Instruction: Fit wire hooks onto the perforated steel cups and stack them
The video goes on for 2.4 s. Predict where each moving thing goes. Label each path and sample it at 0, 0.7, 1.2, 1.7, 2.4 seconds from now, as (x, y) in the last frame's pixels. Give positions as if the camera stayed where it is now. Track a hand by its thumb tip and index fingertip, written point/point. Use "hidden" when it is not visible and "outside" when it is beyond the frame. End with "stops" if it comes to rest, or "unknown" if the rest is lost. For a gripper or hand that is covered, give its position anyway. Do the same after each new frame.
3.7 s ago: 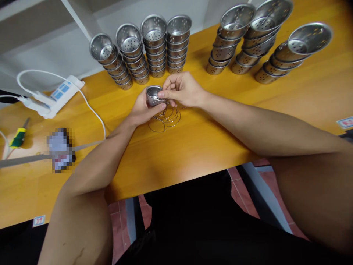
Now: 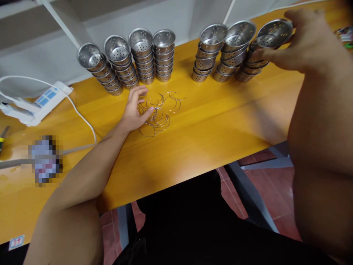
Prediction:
stack of perforated steel cups: (164, 55) (164, 55) (164, 55) (164, 57) (147, 83)
left hand: (153, 112)/(147, 92) (153, 112)/(147, 92) (153, 112)/(147, 92) (155, 111)/(149, 92) (153, 112)/(138, 83)

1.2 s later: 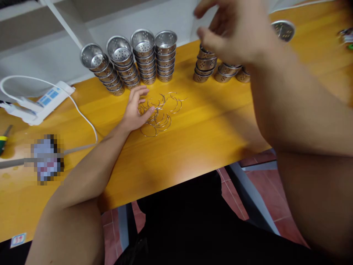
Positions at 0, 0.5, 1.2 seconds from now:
stack of perforated steel cups: (165, 56) (166, 57) (149, 83)
left hand: (155, 112)/(149, 92) (156, 111)/(150, 92) (155, 112)/(140, 83)
right hand: (201, 36)/(189, 17) (169, 60)/(170, 58) (150, 85)/(161, 83)

